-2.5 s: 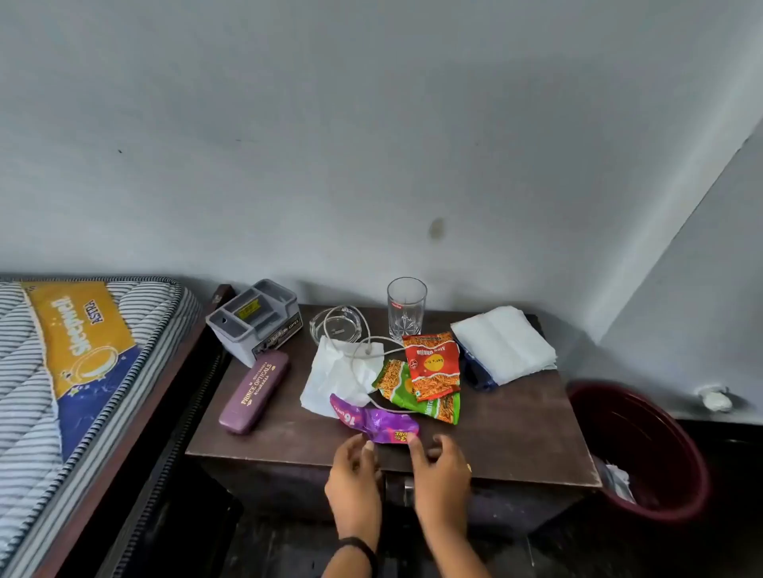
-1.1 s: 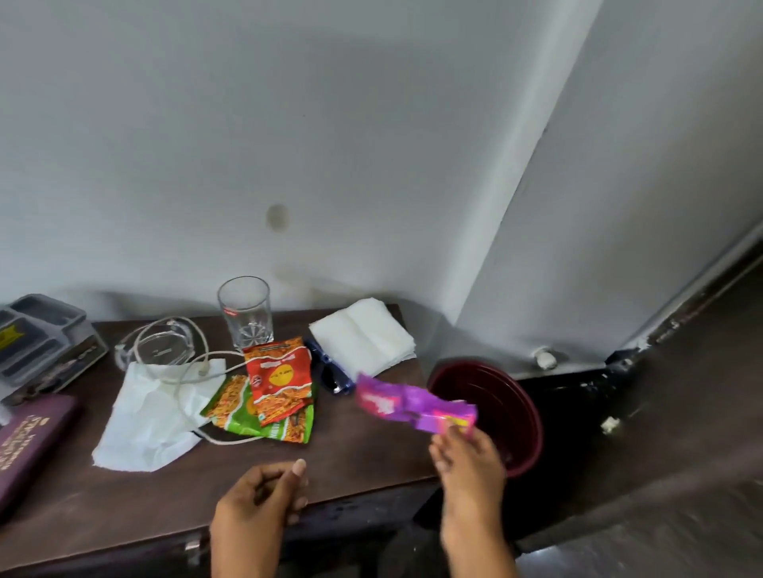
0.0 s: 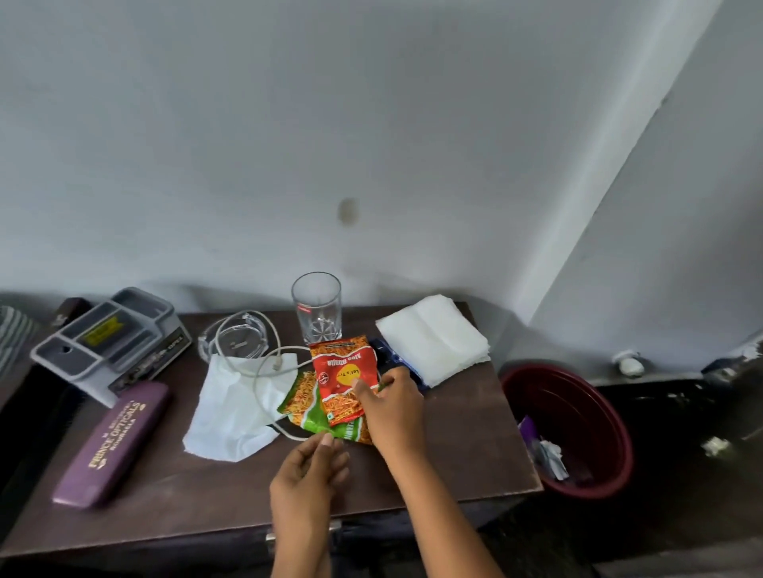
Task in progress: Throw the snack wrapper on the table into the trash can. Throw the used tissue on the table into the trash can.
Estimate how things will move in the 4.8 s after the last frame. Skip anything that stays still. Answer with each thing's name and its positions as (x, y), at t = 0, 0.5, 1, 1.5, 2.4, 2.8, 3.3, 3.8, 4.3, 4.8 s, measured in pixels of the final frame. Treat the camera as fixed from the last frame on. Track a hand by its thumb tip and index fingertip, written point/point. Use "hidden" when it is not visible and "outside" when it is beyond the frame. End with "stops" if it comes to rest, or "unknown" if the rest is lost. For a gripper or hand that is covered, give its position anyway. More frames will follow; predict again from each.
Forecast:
red snack wrapper: (346, 378) (345, 392) (437, 452) (578, 418) (525, 428) (525, 428) (525, 428) (525, 428) hidden hidden
green snack wrapper: (316, 411) (316, 411) (316, 411) (316, 411) (328, 408) (340, 419) (441, 460) (584, 418) (525, 434) hidden
left hand: (330, 437)/(331, 433) (323, 404)/(327, 407) (423, 445)/(425, 431) (418, 464)/(425, 437) (325, 449)/(325, 430) (340, 429)/(301, 406) (414, 443)/(402, 434) (401, 451)/(404, 420) (367, 431)/(366, 423) (179, 417)/(151, 442)
right hand: (356, 376)/(379, 378) (372, 392)/(370, 392) (448, 494)/(451, 476) (591, 434)/(604, 436) (320, 412)/(337, 364) (341, 384)/(345, 373) (456, 424)/(452, 423) (601, 406)/(607, 405) (566, 379)/(568, 390) (171, 461)/(218, 413)

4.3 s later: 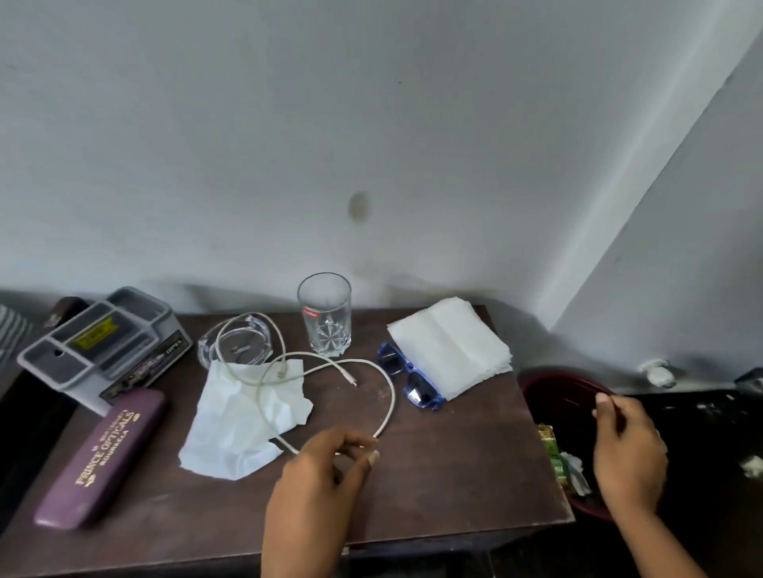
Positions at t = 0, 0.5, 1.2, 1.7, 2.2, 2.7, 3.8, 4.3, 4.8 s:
large crumpled white tissue: (234, 436) (234, 436) (223, 436) (231, 448) (304, 415) (147, 453) (345, 446) (574, 448) (582, 459)
small torn white tissue: (267, 389) (267, 389) (267, 389) (267, 389) (267, 389) (264, 392) (351, 425) (570, 447) (579, 459)
left hand: (379, 455)/(378, 446) (171, 433)/(143, 457) (188, 419)/(229, 431) (198, 420)/(221, 417) (288, 434)/(280, 395) (133, 436)/(116, 439) (338, 448)/(342, 431) (436, 457)/(440, 448) (384, 448)/(399, 434)
right hand: (601, 396)/(601, 407) (161, 483)/(215, 428) (210, 467)/(214, 473) (228, 418)/(219, 400) (311, 420)/(300, 401) (201, 429)/(225, 403) (332, 468)/(353, 407) (592, 465)/(601, 439) (618, 434)/(626, 419)

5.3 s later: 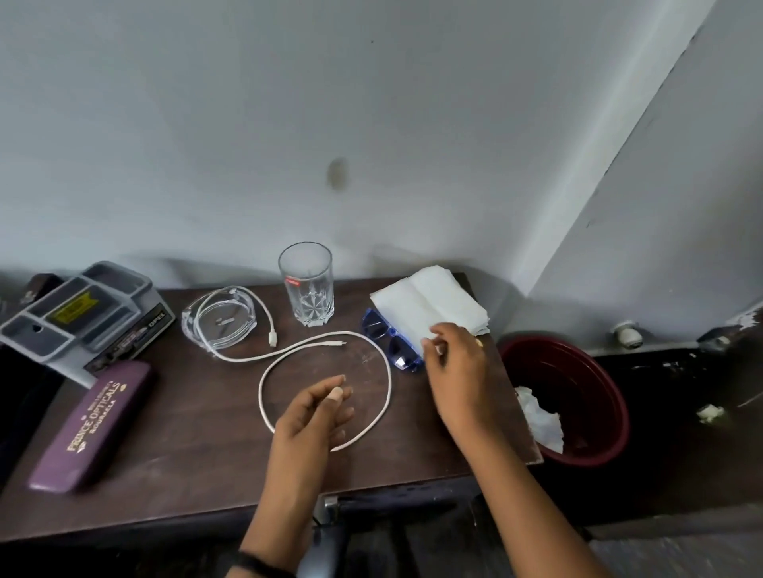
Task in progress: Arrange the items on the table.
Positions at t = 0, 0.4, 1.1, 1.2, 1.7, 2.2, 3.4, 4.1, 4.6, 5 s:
blue sunglasses: (391, 340) (380, 326) (169, 425) (175, 426) (193, 423) (193, 418) (178, 433) stops
white data cable: (298, 354) (298, 354) (298, 354) (298, 354) (298, 354) (260, 366) (269, 369) stops
stack of white napkins: (429, 307) (429, 307) (429, 307) (429, 307) (429, 307) (429, 307) (417, 355) (422, 362) (433, 391) (435, 394)
gray plastic desk organizer: (88, 322) (88, 322) (88, 322) (88, 322) (88, 322) (88, 322) (88, 322) (99, 313) (286, 173) (417, 281)
left hand: (337, 390)/(348, 377) (306, 384)/(316, 369) (154, 451)/(156, 408) (168, 451)/(162, 413) (189, 435)/(181, 395) (195, 430)/(193, 391) (245, 401)/(250, 382) (115, 332)/(86, 338) (306, 252)/(301, 244) (402, 306)/(414, 305)
right hand: (427, 341)/(432, 330) (389, 324)/(395, 325) (170, 419)/(174, 409) (175, 424)/(179, 414) (341, 368)/(379, 340) (288, 365)/(312, 342) (410, 392)/(405, 383) (407, 400)/(407, 396) (390, 425)/(411, 424) (358, 460)/(399, 423)

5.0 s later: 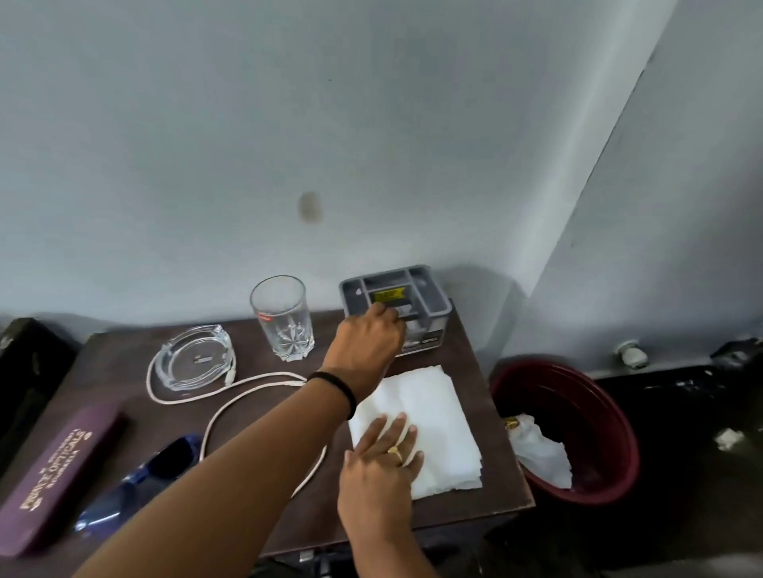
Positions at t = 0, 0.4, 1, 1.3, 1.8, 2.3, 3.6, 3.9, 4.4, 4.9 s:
blue sunglasses: (143, 485) (143, 485) (143, 485) (143, 485) (103, 511) (162, 484) stops
purple glasses case: (54, 477) (54, 477) (54, 477) (57, 461) (79, 430) (70, 434) stops
round glass ashtray: (194, 358) (194, 358) (194, 358) (194, 358) (194, 358) (194, 358) (256, 334) (250, 340) (232, 350) (232, 350)
clear drinking glass: (284, 317) (284, 317) (284, 317) (284, 317) (284, 317) (284, 317) (307, 324) (308, 324) (312, 317) (252, 298)
left hand: (378, 338)/(391, 336) (370, 349)/(382, 345) (85, 455)/(88, 424) (75, 494)/(35, 452) (72, 464)/(70, 403) (104, 442)/(99, 407) (256, 357)/(267, 353) (249, 369)/(261, 360) (313, 334)/(292, 290) (260, 308)/(241, 267)
right hand: (338, 507)/(383, 463) (335, 505)/(380, 460) (337, 430)/(398, 396) (231, 463)/(232, 415) (115, 507)/(103, 489) (181, 361)/(216, 294) (281, 328)/(332, 289) (278, 330)/(336, 287) (291, 322)/(332, 288) (225, 300)/(269, 269)

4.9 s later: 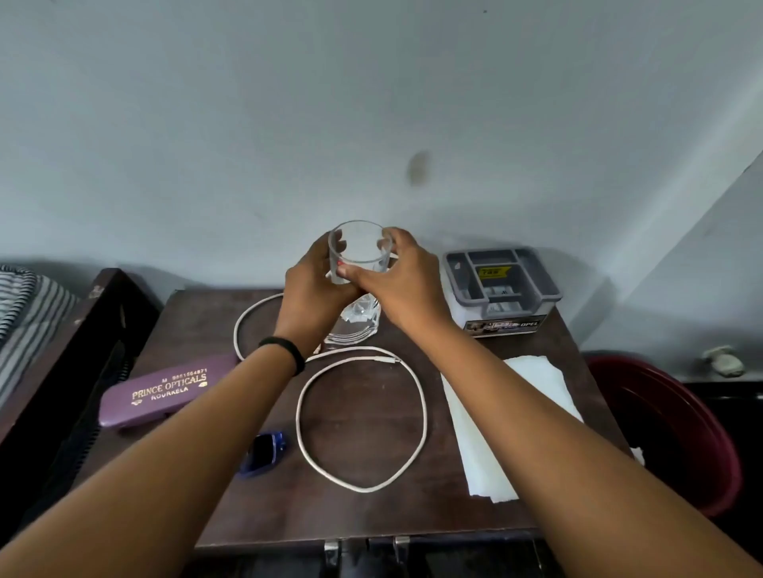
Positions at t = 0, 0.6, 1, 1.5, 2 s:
round glass ashtray: (352, 322) (352, 322) (350, 312) (361, 311) (368, 314)
clear drinking glass: (360, 265) (344, 280) (345, 280) (356, 280) (362, 277)
left hand: (370, 277)/(350, 231) (354, 292)/(324, 248) (366, 334)/(343, 292) (374, 332)/(358, 290) (389, 336)/(359, 289)
right hand: (337, 265)/(377, 235) (323, 283)/(361, 242) (343, 308)/(371, 288) (360, 311)/(381, 298) (373, 313)/(404, 290)

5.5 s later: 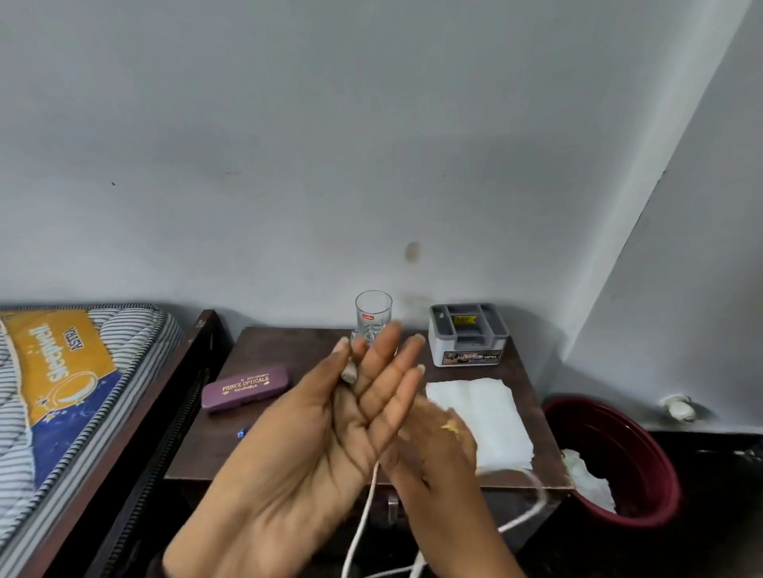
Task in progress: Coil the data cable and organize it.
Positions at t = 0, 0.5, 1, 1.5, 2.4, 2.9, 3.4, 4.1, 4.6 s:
white data cable: (372, 489) (376, 430) (395, 452) (393, 392) (387, 407) (395, 375) (402, 437) (386, 376) (394, 462)
right hand: (358, 443)/(359, 418) (386, 466)/(386, 470) (411, 389)/(391, 379) (398, 421)/(380, 443) (433, 417)/(400, 378) (415, 429)/(419, 415) (450, 400)/(425, 384) (418, 433)/(427, 422) (439, 405)/(422, 388)

